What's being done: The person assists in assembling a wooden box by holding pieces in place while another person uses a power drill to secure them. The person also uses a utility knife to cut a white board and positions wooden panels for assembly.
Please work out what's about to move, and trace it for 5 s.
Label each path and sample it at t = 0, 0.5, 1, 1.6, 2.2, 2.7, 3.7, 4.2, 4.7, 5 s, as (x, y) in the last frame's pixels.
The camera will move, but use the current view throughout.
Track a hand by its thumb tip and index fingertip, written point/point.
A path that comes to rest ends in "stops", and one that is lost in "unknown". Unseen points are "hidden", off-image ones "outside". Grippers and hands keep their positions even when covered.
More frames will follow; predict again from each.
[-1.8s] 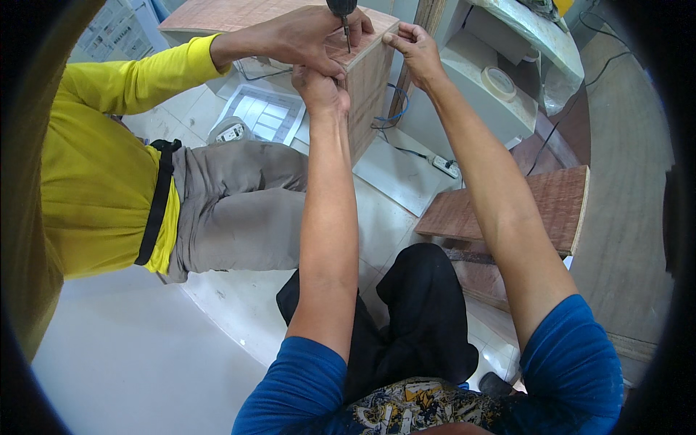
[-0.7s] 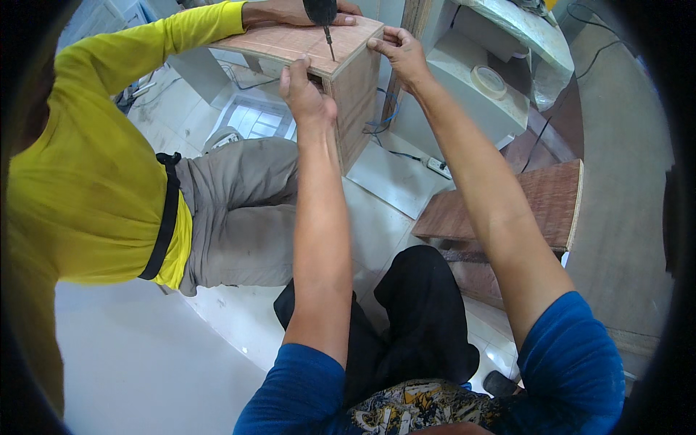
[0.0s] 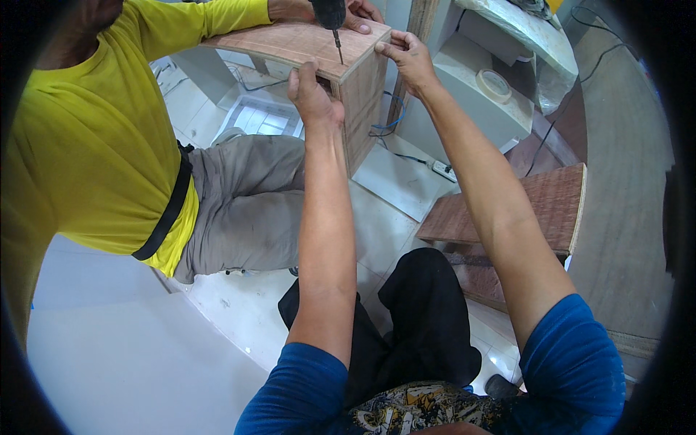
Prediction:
plywood box frame: (332, 63) (334, 62) (334, 62) (336, 62) (335, 60) (336, 60) (339, 62) (340, 63) (362, 86) (362, 87)
right hand: (374, 46)/(387, 33) (375, 46)/(387, 34) (376, 44)/(388, 33) (377, 45)/(390, 33) (377, 45)/(389, 34) (376, 45)/(390, 33) (378, 45)/(390, 34) (379, 47)/(390, 37) (396, 38)/(386, 36) (393, 28)/(379, 25)

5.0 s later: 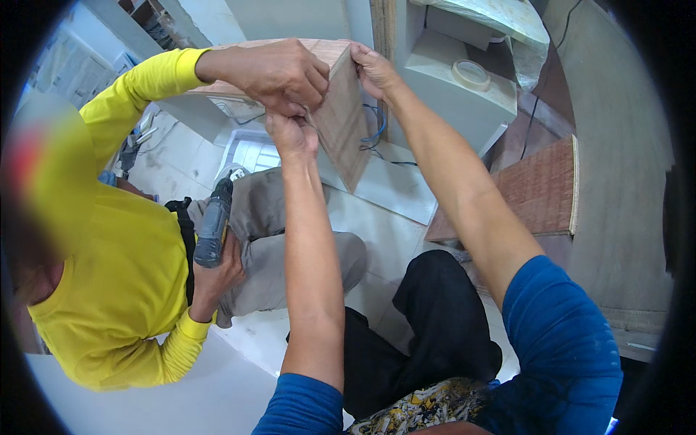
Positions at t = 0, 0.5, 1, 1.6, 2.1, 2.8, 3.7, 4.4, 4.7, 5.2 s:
plywood box frame: (335, 109) (292, 76) (283, 76) (278, 73) (270, 78) (267, 68) stops
left hand: (276, 92)/(282, 84) (283, 90)/(282, 80) (278, 94)/(282, 81) (273, 91)/(281, 82) (307, 106)/(306, 109) (320, 90)/(309, 71) (317, 93)/(307, 76) stops
right hand: (351, 42)/(338, 41) (354, 41)/(342, 41) (327, 51)/(343, 56) (324, 51)/(334, 53) (323, 50)/(332, 51) (319, 56)/(348, 54) (310, 65)/(344, 62) stops

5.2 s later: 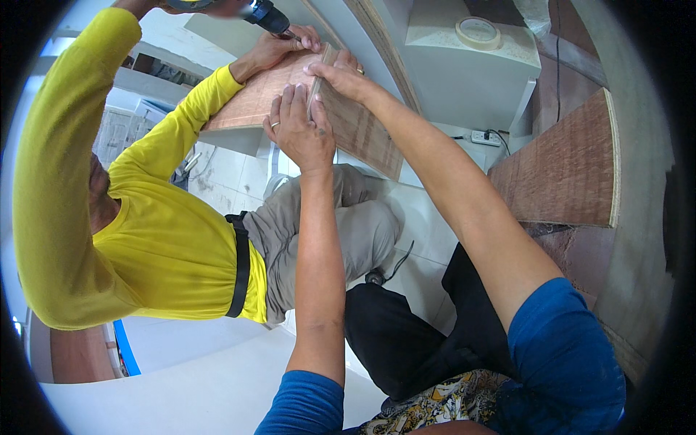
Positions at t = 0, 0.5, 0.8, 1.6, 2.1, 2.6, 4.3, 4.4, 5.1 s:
right hand: (306, 71)/(345, 51) (306, 71)/(345, 54) (306, 69)/(342, 52) (302, 72)/(328, 48) (307, 71)/(324, 48) (304, 71)/(325, 48) (306, 70)/(327, 52) (306, 69)/(328, 51) (377, 191)/(379, 183)

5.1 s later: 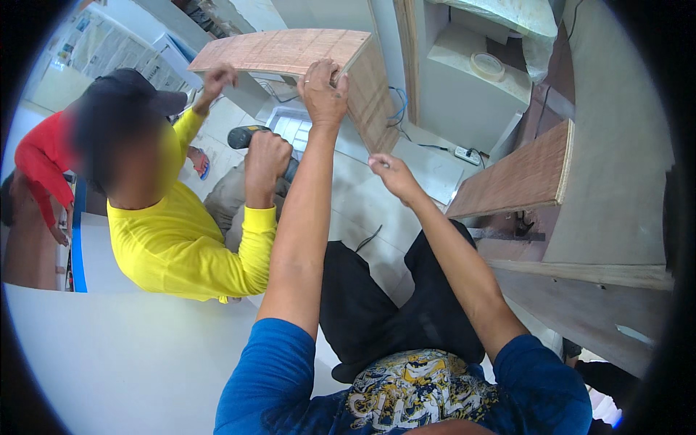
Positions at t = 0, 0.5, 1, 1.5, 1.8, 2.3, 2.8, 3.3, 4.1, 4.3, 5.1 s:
plywood box frame: (291, 52) (284, 54) (281, 54) (275, 56) (269, 58) (275, 51) (270, 56) stops
left hand: (346, 77)/(334, 64) (349, 70)/(335, 68) (344, 77)/(334, 66) (392, 175)/(388, 168) (389, 170)/(382, 164) (396, 186)/(394, 182) (309, 308)/(314, 304) (212, 428)/(220, 427) (102, 204)/(107, 207) (96, 177)/(100, 178) (107, 186)/(110, 189)
right hand: (369, 163)/(371, 159) (377, 196)/(377, 191) (377, 198)/(377, 192) (398, 177)/(397, 166) (335, 90)/(342, 63) (340, 78)/(324, 58) (412, 311)/(409, 290) (493, 311)/(488, 288) (303, 399)/(321, 388) (241, 303)/(262, 302) (155, 257)/(171, 254)

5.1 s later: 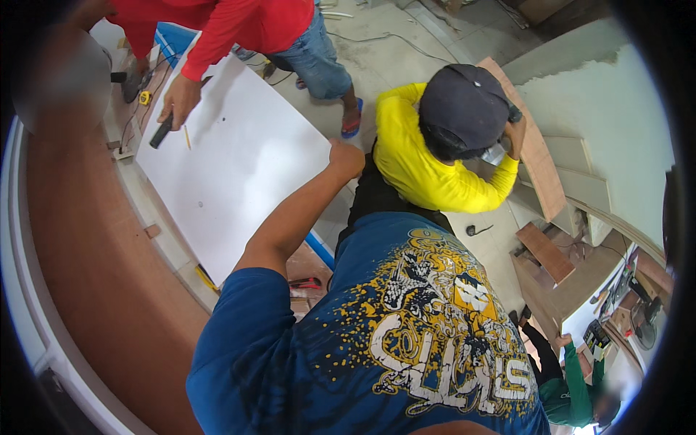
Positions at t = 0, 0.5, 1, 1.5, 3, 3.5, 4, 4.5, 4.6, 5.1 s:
plywood box frame: (535, 147) (535, 147) (535, 147) (535, 147) (470, 94) (492, 101) (511, 115) (510, 106) (508, 101) (496, 106)
left hand: (354, 164)/(350, 163) (304, 166)/(303, 166) (259, 168)/(250, 171) outside (476, 66)/(490, 78) (485, 63)/(494, 73) (486, 64)/(493, 74) (484, 67)/(489, 75) (486, 65)/(489, 73) (486, 65)/(492, 68)
right hand: (460, 265)/(463, 260) (448, 241)/(447, 238) (407, 224)/(409, 222) (378, 194)/(379, 195) (432, 58)/(436, 71) (461, 92)/(471, 88) (466, 85)/(479, 76) (472, 74)/(478, 73) (472, 72)/(478, 72) (471, 79)/(474, 78)

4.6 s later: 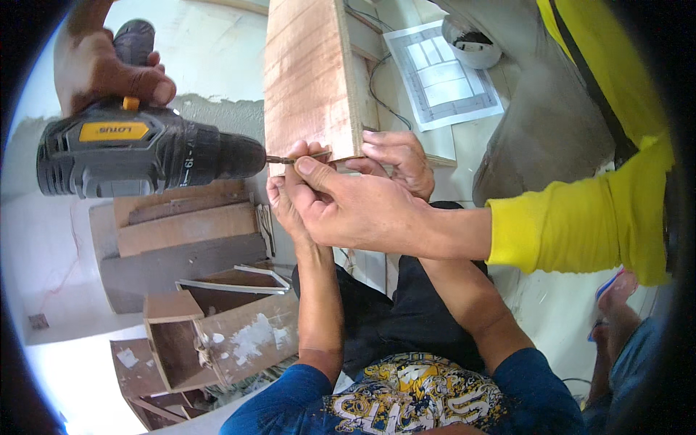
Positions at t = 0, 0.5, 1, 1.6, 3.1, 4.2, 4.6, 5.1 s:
plywood box frame: (311, 87) (316, 109) (360, 75) (374, 44) (361, 78) (356, 85) (349, 82) (334, 83)
left hand: (286, 164)/(298, 145) (293, 167)/(287, 153) (298, 161)/(293, 153) (308, 153)/(297, 148) (284, 165)/(292, 165) (280, 176)/(285, 165) (290, 166)/(296, 155) (282, 167)/(290, 159)
right hand: (321, 163)/(302, 150) (332, 139)/(317, 137) (381, 142)/(379, 112) (405, 137)/(408, 89) (390, 147)/(397, 136) (392, 140)/(403, 140) (394, 141)/(403, 137) (387, 148)/(389, 139)

